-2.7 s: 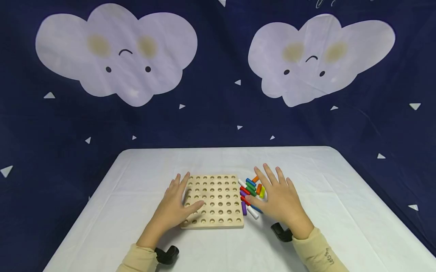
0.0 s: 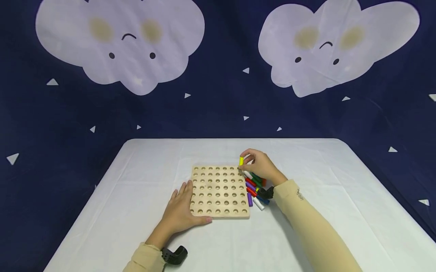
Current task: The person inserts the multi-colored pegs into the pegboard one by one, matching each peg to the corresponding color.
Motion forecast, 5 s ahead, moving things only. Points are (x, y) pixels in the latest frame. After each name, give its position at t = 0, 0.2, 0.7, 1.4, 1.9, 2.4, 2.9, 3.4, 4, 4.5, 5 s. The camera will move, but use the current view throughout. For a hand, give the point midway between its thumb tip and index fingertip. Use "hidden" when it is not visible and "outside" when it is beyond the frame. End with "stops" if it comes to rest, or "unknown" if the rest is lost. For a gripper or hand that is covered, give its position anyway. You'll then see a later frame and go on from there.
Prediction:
yellow peg: (241, 162) (235, 162) (231, 165) stops
yellow peg: (258, 190) (258, 190) (258, 190) (258, 190) (260, 191) (261, 190) (261, 173) (251, 164) (239, 162) stops
right hand: (241, 163) (235, 163) (231, 167) (260, 186) (262, 194) (262, 194) (261, 176) (251, 166) (239, 164) (239, 167) (261, 173)

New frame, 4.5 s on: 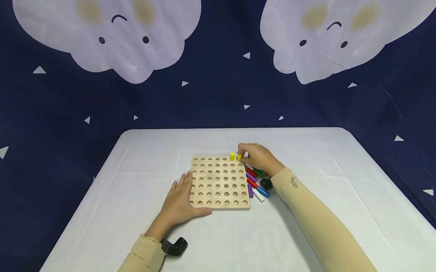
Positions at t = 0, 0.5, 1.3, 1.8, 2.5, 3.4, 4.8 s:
orange peg: (270, 173) (270, 173) (273, 171) (272, 164) (252, 158) (234, 161) (232, 162)
right hand: (240, 159) (262, 165) (270, 174) (272, 166) (251, 160) (233, 164) (266, 164)

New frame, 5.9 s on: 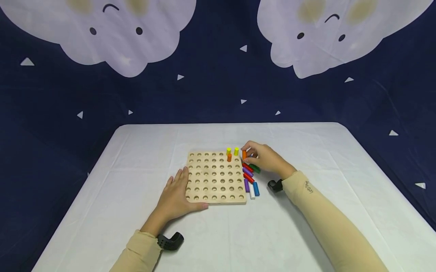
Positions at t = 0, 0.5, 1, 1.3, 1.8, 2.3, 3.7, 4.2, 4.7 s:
blue peg: (254, 159) (254, 159) (254, 159) (254, 159) (254, 159) (258, 158) (232, 161) stops
right hand: (244, 156) (237, 157) (237, 159) (243, 153) (254, 158) (258, 160) (231, 163) stops

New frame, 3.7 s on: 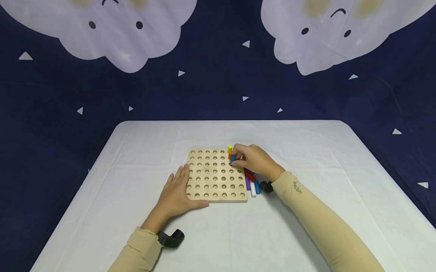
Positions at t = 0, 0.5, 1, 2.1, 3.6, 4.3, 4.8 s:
blue peg: (258, 187) (258, 187) (258, 187) (259, 181) (240, 159) stops
right hand: (232, 161) (231, 163) (234, 162) (258, 184) (240, 161) (246, 166) (253, 189)

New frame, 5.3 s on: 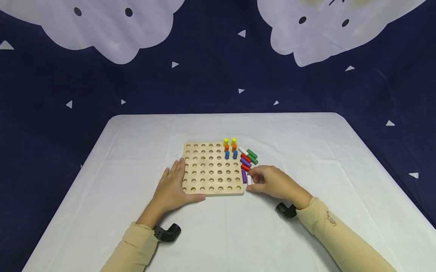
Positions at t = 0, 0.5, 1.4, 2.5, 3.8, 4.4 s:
white peg: (249, 180) (248, 165) (227, 161) stops
white peg: (243, 151) (243, 151) hidden (241, 149) (238, 159) (235, 161)
right hand: (248, 185) (246, 166) (227, 163) (240, 150) (237, 160) (235, 164)

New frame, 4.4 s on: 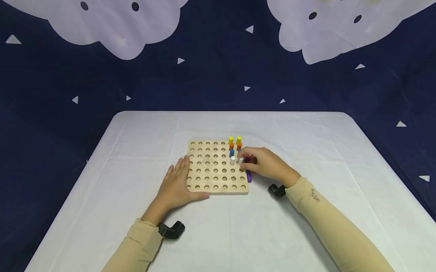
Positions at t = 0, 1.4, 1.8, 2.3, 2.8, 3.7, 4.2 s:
red peg: hidden (253, 167) (253, 167) (254, 161) (252, 158) (234, 167) (233, 169)
right hand: (240, 163) (253, 171) (253, 170) (254, 165) (250, 162) (232, 170) (247, 155)

